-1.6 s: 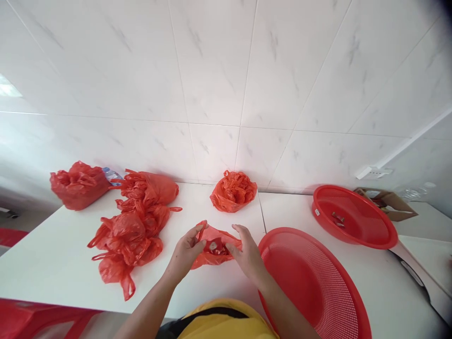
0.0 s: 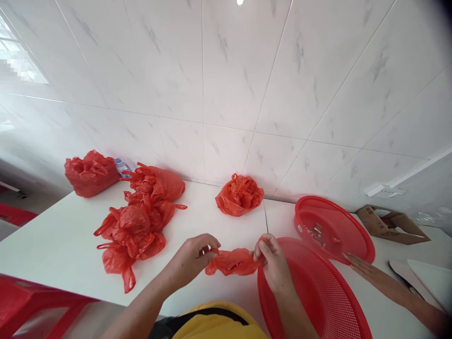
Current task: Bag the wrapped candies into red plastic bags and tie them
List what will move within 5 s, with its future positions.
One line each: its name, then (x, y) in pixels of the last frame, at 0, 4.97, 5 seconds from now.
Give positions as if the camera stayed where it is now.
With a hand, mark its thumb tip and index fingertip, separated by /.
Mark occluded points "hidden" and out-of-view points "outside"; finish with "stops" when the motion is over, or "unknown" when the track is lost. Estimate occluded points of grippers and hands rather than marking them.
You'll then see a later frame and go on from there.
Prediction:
left hand: (212, 253)/(216, 255) (234, 204)/(241, 199) (233, 205)/(241, 199)
right hand: (261, 241)/(261, 248) (245, 252)/(250, 238) (245, 252)/(250, 238)

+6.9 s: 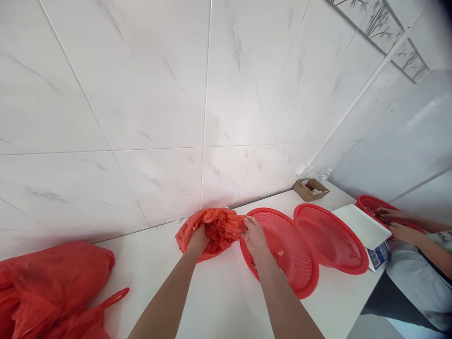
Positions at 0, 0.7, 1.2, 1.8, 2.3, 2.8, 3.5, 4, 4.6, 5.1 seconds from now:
red plastic bag: (227, 227) (227, 243) (257, 244) (299, 301) outside outside outside outside outside outside
left hand: (207, 235)/(206, 224) (214, 224)/(213, 208) (205, 226)/(209, 213) unknown
right hand: (244, 217)/(245, 219) (241, 247)/(240, 256) (309, 244)/(311, 253) (352, 312)/(346, 305) outside outside/(311, 334) outside (291, 282)/(280, 253) (279, 258)/(274, 254) (269, 271)/(260, 271)

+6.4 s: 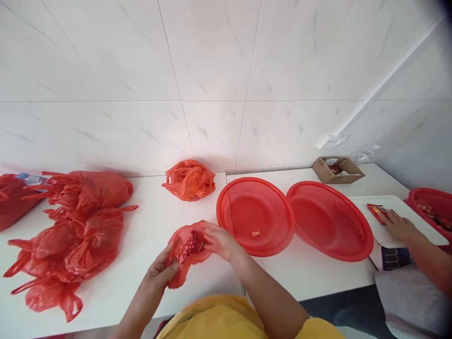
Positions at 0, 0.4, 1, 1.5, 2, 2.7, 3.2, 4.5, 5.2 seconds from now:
red plastic bag: (188, 250) (190, 250) (182, 250) (182, 258) (159, 250) (146, 262) (167, 266) (164, 253) (155, 267)
handful of red and white wrapped candies: (189, 246) (186, 248) (187, 248) (179, 258) (165, 254) (147, 265) (163, 266) hidden hidden
left hand: (180, 261)/(179, 239) (171, 261)/(169, 241) (165, 260)/(162, 239) (147, 265)/(150, 243) (113, 255)/(122, 230) (119, 264)/(131, 248) (119, 260)/(131, 247) unknown
right hand: (206, 228)/(203, 228) (256, 237)/(254, 233) (201, 240)/(199, 230) (219, 272)/(211, 254) (208, 243)/(197, 243) (182, 261)/(181, 265) (225, 276)/(219, 276) (203, 224)/(199, 220) (169, 237)/(162, 235)

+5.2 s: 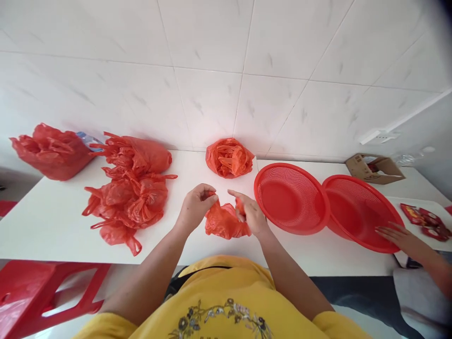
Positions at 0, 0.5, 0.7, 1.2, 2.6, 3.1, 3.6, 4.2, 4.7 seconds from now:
red plastic bag: (226, 221) (228, 225) (230, 228) (231, 227) (231, 228) (189, 216) (136, 201) stops
red plastic bag: hidden hidden hidden hidden hidden hidden hidden (243, 153) (250, 170)
left hand: (219, 196)/(216, 193) (226, 210)/(235, 203) (228, 211)/(233, 211) (226, 206)/(228, 208) (218, 230)/(215, 206) unknown
right hand: (241, 198)/(229, 197) (230, 202)/(233, 207) (235, 204)/(236, 209) (238, 212)/(234, 206) (235, 222)/(236, 220) unknown

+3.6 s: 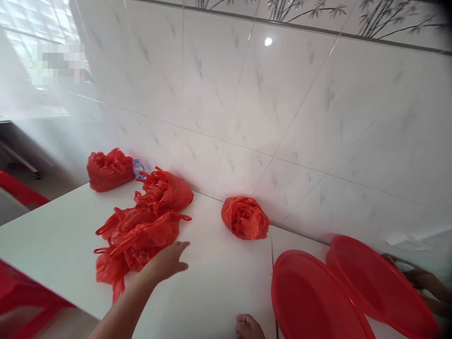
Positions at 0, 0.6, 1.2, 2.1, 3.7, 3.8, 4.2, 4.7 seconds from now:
red plastic bag: hidden (267, 219) (273, 240) (256, 284) (247, 317) (258, 321) (231, 297) (239, 297)
left hand: (184, 264)/(189, 243) (202, 296)/(212, 271) unknown
right hand: (235, 318)/(236, 323) (261, 229)/(271, 216) (315, 254)/(308, 245) (274, 288)/(269, 274) unknown

